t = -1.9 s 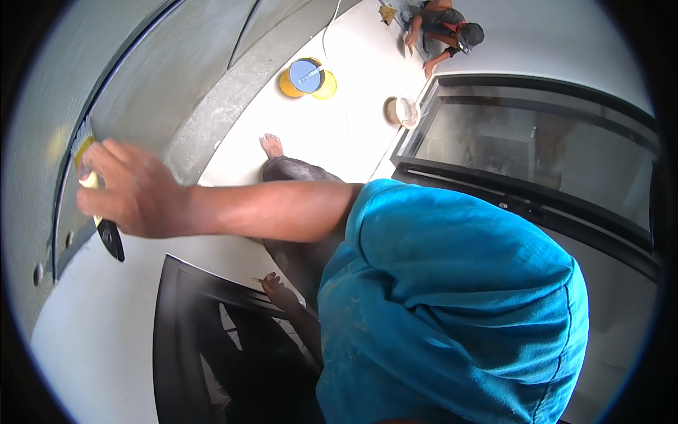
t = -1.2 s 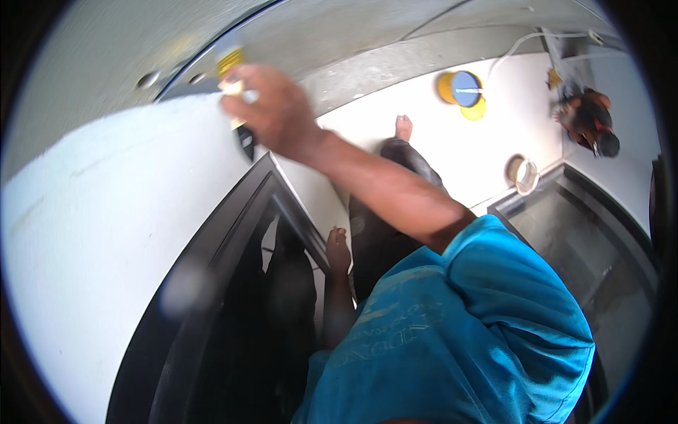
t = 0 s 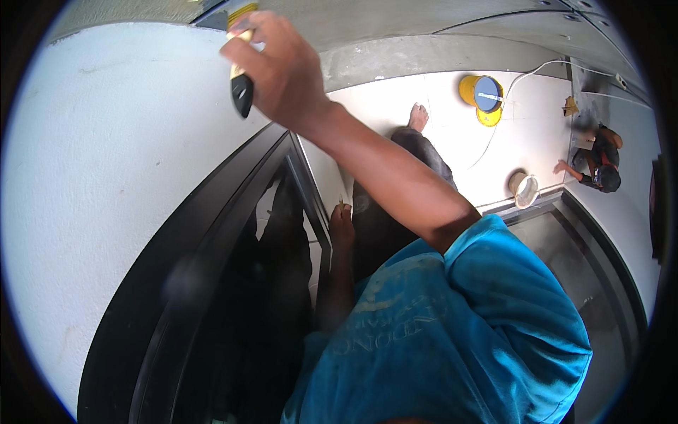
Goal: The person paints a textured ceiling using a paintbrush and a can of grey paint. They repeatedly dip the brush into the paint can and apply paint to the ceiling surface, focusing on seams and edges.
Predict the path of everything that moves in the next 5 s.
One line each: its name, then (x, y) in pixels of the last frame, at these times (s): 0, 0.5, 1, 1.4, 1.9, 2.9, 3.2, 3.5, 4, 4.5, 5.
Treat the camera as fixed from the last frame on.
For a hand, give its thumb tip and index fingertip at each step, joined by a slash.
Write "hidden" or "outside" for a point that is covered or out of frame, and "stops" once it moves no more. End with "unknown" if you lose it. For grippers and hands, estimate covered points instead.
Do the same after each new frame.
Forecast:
paintbrush with black-tipped handle: (242, 55) (298, 16) (241, 34) (242, 34) outside (424, 13) (352, 25) (490, 14) (532, 30) (515, 19) (294, 43)
small thin brush: (341, 206) (346, 201) (346, 201) (339, 196) (329, 191) (348, 200) stops
left hand: (348, 205)/(349, 207) (350, 200)/(351, 204) (351, 201)/(351, 204) (343, 200)/(345, 203) (328, 197)/(330, 200) (356, 206)/(355, 211) stops
right hand: (248, 54)/(240, 51) outside (247, 42)/(239, 39) (235, 52)/(237, 45) outside (408, 20)/(418, 3) (355, 25)/(351, 10) outside (503, 3)/outside outside (288, 52)/(277, 34)

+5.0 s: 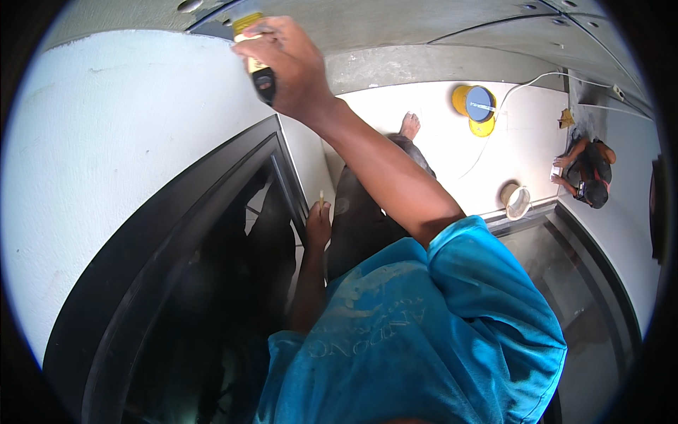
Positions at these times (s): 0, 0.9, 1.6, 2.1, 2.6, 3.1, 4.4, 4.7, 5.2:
paintbrush with black-tipped handle: (254, 55) (275, 38) (257, 27) (256, 27) (252, 27) (275, 25) (528, 36) (515, 33) (574, 45)
small thin brush: (322, 198) (324, 200) (326, 201) (325, 202) (325, 202) (324, 208) (326, 185) (324, 190) (338, 174)
left hand: (326, 204)/(326, 208) (328, 205)/(328, 208) (330, 207)/(331, 212) (329, 209)/(329, 212) (329, 208)/(331, 211) (328, 208)/(327, 213) (335, 191)/(333, 195) (335, 195)/(332, 200) (350, 181)/(345, 187)
right hand: (251, 62)/(238, 49) (259, 36)/(260, 29) (231, 25)/(230, 18) (226, 26)/(228, 17) (242, 27)/(245, 21) (266, 22)/(273, 18) (535, 46)/(528, 40) (525, 38)/(519, 35) (581, 44)/(577, 45)

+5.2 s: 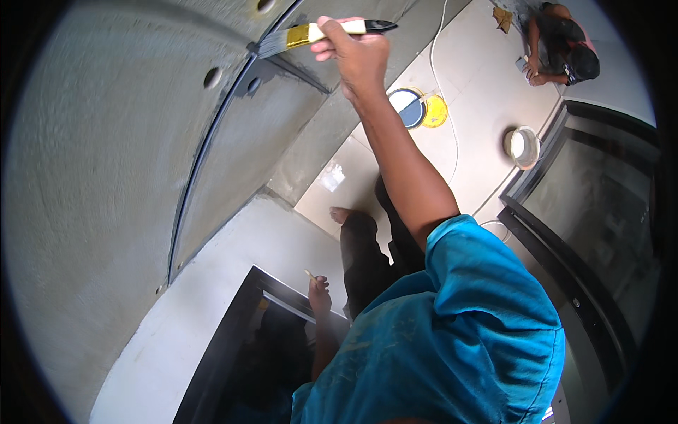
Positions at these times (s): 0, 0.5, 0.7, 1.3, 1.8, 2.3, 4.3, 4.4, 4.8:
paintbrush with black-tipped handle: (323, 32) (284, 80) (325, 36) (429, 70) (405, 103) (410, 108) hidden hidden outside
small thin brush: (310, 276) (309, 255) (306, 250) (310, 237) (343, 252) (342, 241) (318, 237) (318, 236) (317, 231)
left hand: (318, 277)/(323, 278) (318, 257)/(322, 259) (314, 251)/(319, 254) (318, 242)/(322, 245) (352, 256)/(352, 257) (350, 242)/(351, 247) (329, 240)/(328, 242) (328, 241)/(328, 241) (327, 233)/(327, 234)
right hand: (323, 19)/(329, 21) (271, 70)/(286, 75) (304, 34)/(318, 41) (422, 68)/(428, 67) (401, 103)/(406, 100) (409, 110)/(412, 107) outside outside outside

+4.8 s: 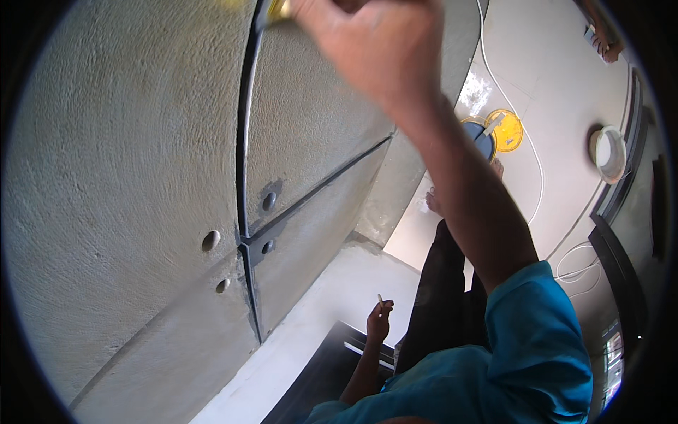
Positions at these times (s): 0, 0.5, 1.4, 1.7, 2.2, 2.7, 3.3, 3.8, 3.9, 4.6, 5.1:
paintbrush with black-tipped handle: (284, 7) (327, 35) (308, 120) (292, 212) (297, 200) (305, 190) (314, 159) (292, 224) (302, 165) outside outside
small thin brush: (381, 302) (381, 298) (378, 299) (378, 300) (379, 301) (381, 300) (379, 300) hidden hidden hidden (419, 231)
left hand: (389, 305)/(391, 303) (385, 306)/(390, 301) (381, 307)/(386, 302) (381, 307)/(386, 303) (382, 306)/(387, 304) (383, 306)/(388, 305) (384, 305)/(389, 306) (417, 321)/(414, 318) (425, 321)/(421, 316) (503, 305)/(497, 308) (426, 227)/(436, 229)
right hand: (283, 25)/(306, 17) (274, 46)/(297, 35) (278, 137)/(296, 128) (262, 205)/(271, 190) (267, 214)/(274, 195) (276, 191)/(288, 171) (279, 179)/(294, 167) (275, 236)/(277, 215) (281, 183)/(288, 160) outside outside

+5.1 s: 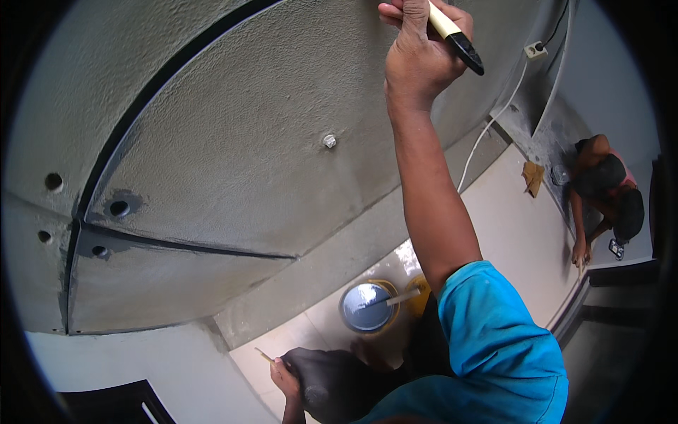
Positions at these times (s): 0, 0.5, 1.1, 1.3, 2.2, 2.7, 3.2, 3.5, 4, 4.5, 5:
paintbrush with black-tipped handle: (442, 23) (314, 58) (210, 161) (220, 126) (157, 199) (150, 206) (153, 192) (164, 200) (292, 78) (261, 57) (177, 119)
small thin brush: (266, 356) (273, 339) (283, 326) (285, 319) (290, 316) (291, 316) (290, 314) (289, 313) (289, 313) (288, 312) (292, 315)
left hand: (275, 358)/(285, 365) (280, 339)/(291, 342) (291, 327)/(299, 331) (294, 322)/(300, 326) (296, 319)/(305, 323) stops
right hand: outside (280, 38)/(296, 40) (205, 163)/(190, 170) (214, 121)/(195, 132) (137, 183)/(124, 202) (135, 194)/(128, 211) (142, 178)/(132, 194) (145, 183)/(135, 198) (282, 73)/(243, 80) (244, 58)/(216, 70) (166, 114)/(150, 128)

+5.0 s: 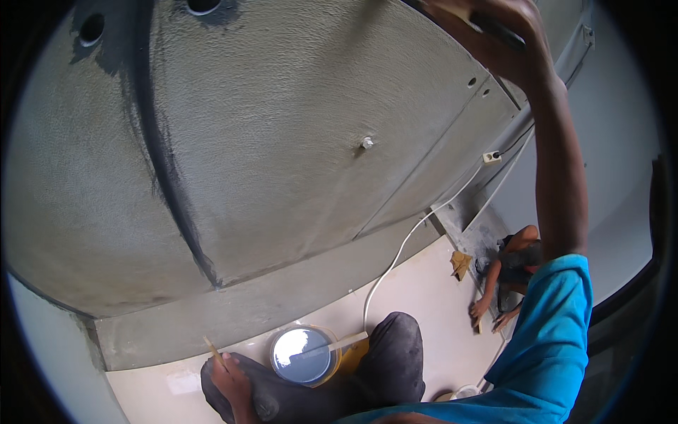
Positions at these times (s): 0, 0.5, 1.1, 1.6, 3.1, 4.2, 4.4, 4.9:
paintbrush with black-tipped handle: (464, 15) outside outside (480, 83) (324, 335) (490, 102) (493, 98) (480, 90)
small thin brush: (214, 350) (214, 351) (214, 349) (202, 346) (203, 367) (177, 380) stops
left hand: (224, 353)/(233, 360) (223, 354)/(232, 362) (219, 353)/(227, 359) (217, 349)/(221, 355) (214, 371)/(222, 378) (190, 384)/(201, 391) (192, 386)/(201, 394) (191, 390)/(195, 395)
right hand: (434, 2)/outside outside outside (470, 100)/(470, 85) (328, 330)/(324, 329) (497, 103)/(490, 103) (499, 94)/(495, 95) (486, 68)/(483, 69)

